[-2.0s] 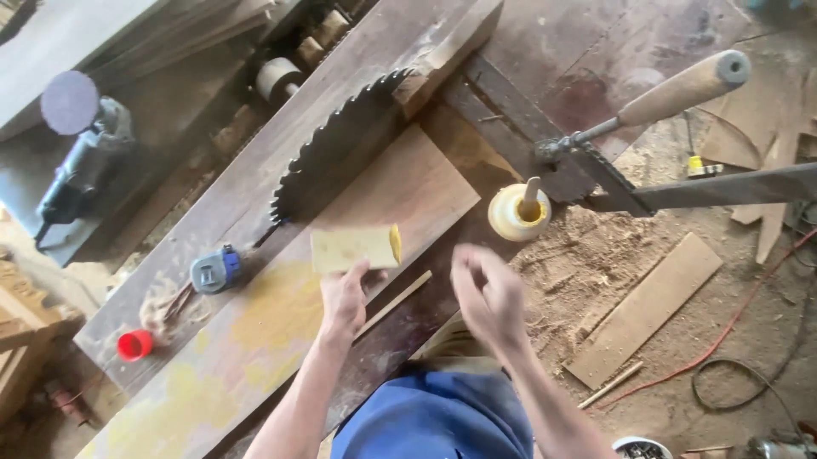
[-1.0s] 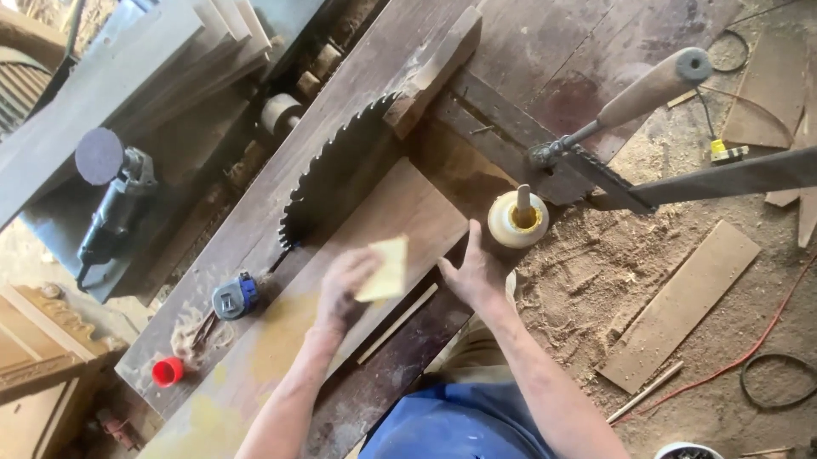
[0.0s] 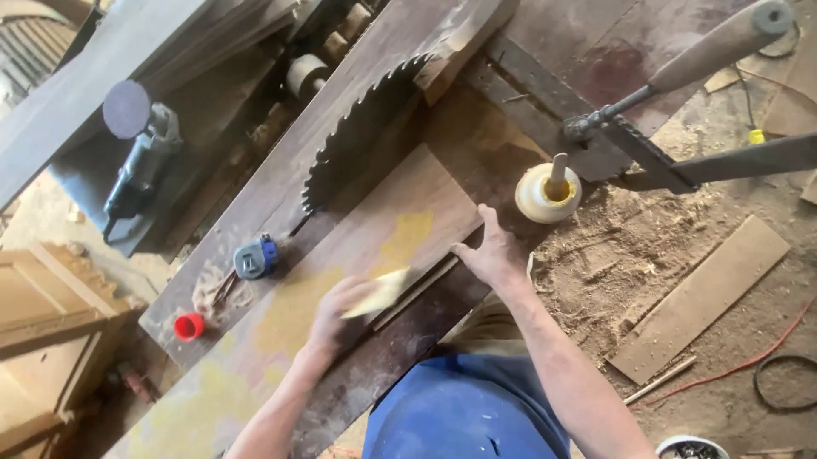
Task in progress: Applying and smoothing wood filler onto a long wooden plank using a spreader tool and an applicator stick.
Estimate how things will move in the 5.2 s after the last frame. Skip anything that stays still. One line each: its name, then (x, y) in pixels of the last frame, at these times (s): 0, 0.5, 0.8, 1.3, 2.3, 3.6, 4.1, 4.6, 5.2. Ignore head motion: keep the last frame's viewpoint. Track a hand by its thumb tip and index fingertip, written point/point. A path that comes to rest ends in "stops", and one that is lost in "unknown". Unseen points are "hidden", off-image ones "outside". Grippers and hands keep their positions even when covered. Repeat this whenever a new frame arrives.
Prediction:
pale yellow plastic spreader: (378, 293) (390, 262) (410, 290) (409, 245) (427, 244) (390, 214) (408, 255) (371, 223) (410, 262)
left hand: (378, 308)/(380, 286) (394, 276)/(400, 276) (394, 291)/(401, 280) (413, 260)/(418, 259) (414, 241)/(429, 229) (386, 246)/(393, 221) (394, 260)/(396, 244) (371, 228)/(368, 225) (398, 270)/(395, 252)
right hand: (455, 248)/(478, 209) (457, 246)/(479, 211) (462, 241)/(480, 210) (473, 230)/(480, 206) (478, 225)/(481, 212) stops

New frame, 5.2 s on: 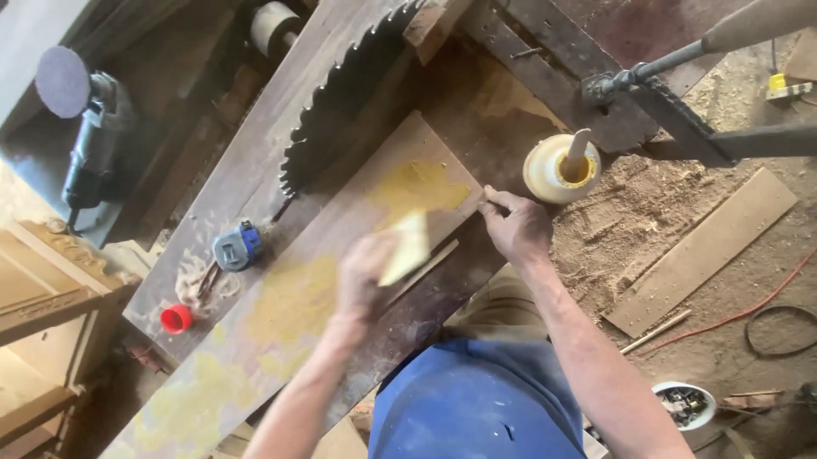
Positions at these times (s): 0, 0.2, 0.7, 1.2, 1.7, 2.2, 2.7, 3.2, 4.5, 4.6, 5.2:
pale yellow plastic spreader: (406, 249) (398, 241) (431, 251) (426, 256) (395, 228) (424, 255) (338, 267) (374, 180) (411, 190) (424, 190) (432, 189)
left hand: (393, 257)/(389, 238) (385, 247)/(387, 235) (419, 241)/(437, 234) (430, 237)/(442, 228) (395, 239)/(406, 223) (415, 264)/(417, 236) (361, 263)/(364, 273) (391, 187)/(393, 191) (386, 192)/(393, 171) (393, 197)/(398, 172) (405, 198)/(420, 175)

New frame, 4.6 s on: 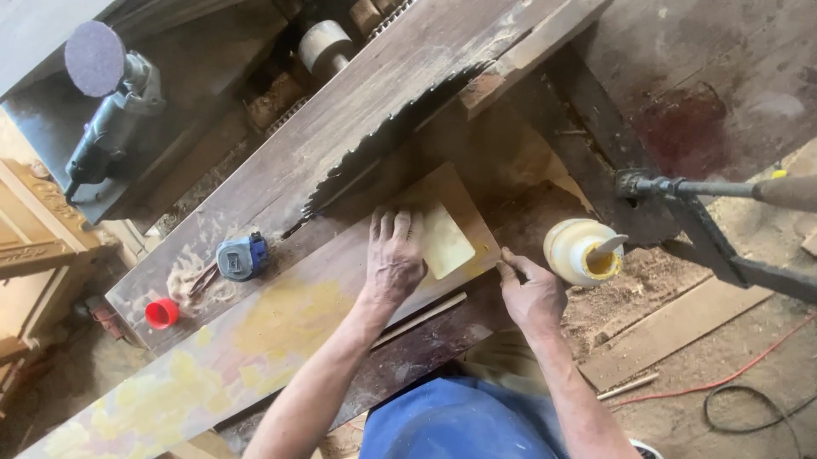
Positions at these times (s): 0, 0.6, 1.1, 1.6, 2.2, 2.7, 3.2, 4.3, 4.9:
pale yellow plastic spreader: (443, 240) (450, 239) (451, 231) (454, 264) (427, 305) (413, 280) (409, 288) (423, 261) (451, 284)
left hand: (411, 240)/(420, 217) (422, 243)/(441, 223) (421, 231)/(437, 215) (432, 270)/(441, 251) (410, 290)/(416, 277) (390, 276)/(396, 252) (396, 288)/(406, 272) (399, 271)/(407, 251) (434, 296)/(430, 273)

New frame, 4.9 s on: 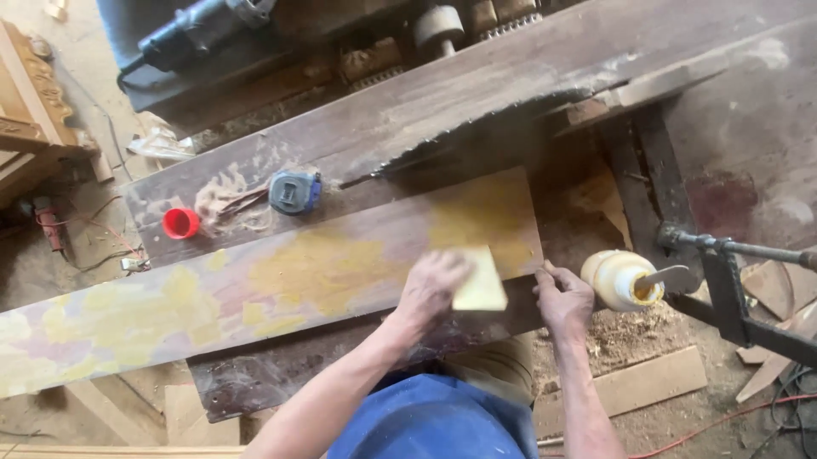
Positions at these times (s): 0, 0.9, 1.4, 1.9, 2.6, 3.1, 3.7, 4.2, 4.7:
pale yellow plastic spreader: (477, 279) (438, 263) (411, 264) (352, 227) (386, 265) (339, 237) (427, 229) (283, 288) (300, 328)
left hand: (458, 285)/(460, 264) (410, 279)/(419, 249) (399, 252)/(408, 236) (365, 237)/(355, 224) (362, 275)/(370, 246) (339, 240)/(343, 237) (426, 236)/(427, 248) (305, 297)/(299, 300) (308, 330)/(279, 324)
right hand: (538, 270)/(538, 267) (539, 268)/(541, 263) (540, 268)/(539, 267) (540, 269)/(545, 262) (543, 271)/(546, 267) (540, 270)/(543, 264) (544, 270)/(547, 268) (546, 271)/(552, 273) (553, 271)/(560, 272)

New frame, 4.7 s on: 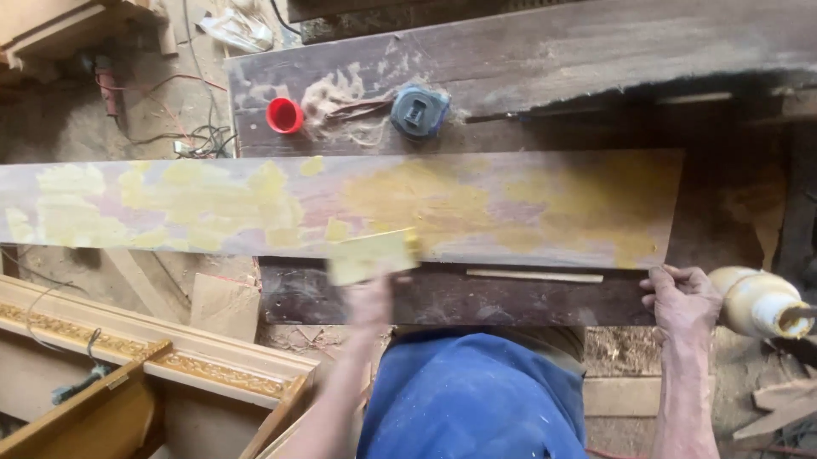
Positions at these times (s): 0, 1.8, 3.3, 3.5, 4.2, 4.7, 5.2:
pale yellow plastic spreader: (373, 256) (307, 225) (563, 198) (574, 204) (614, 225) (669, 233) (646, 206)
left hand: (382, 260)/(352, 247) (318, 225)/(323, 223) (576, 213)/(567, 206) (590, 222)/(579, 214) (629, 238)/(618, 236) (679, 245)/(664, 254) (647, 218)/(644, 230)
right hand: (655, 271)/(663, 274) (670, 263)/(684, 269) (649, 263)/(650, 261) (644, 263)/(647, 260) (647, 270)/(654, 246) (735, 328)/(792, 328) (661, 258)/(663, 248)

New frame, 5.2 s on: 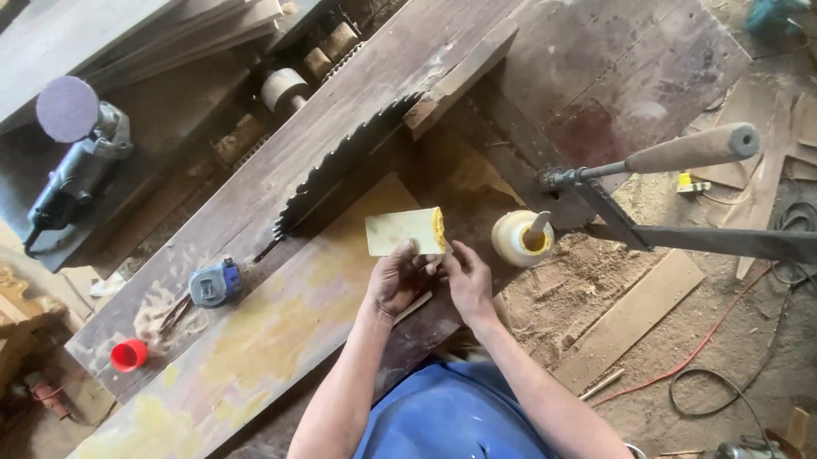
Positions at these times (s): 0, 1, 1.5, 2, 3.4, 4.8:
pale yellow plastic spreader: (405, 232) (338, 268) (373, 248) (357, 290) (451, 335) (459, 348)
long wooden plank with filler patches: (262, 338) (282, 315) (311, 315) stops
white bottle of wood filler: (522, 238) (522, 238) (522, 238) (475, 288) (476, 299) (473, 292)
flat applicator stick: (539, 226) (539, 226) (539, 226) (487, 284) (491, 331) (485, 323)
left hand: (412, 239)/(419, 247) (347, 280)/(354, 282) (376, 260)/(383, 260) (361, 301)/(367, 303) (457, 329)/(466, 313) (447, 362)/(448, 344)
right hand: (447, 256)/(452, 243) (466, 222)/(478, 223) (512, 262)/(580, 233) (452, 306)/(495, 270) (496, 343)/(495, 339) (488, 344)/(491, 336)

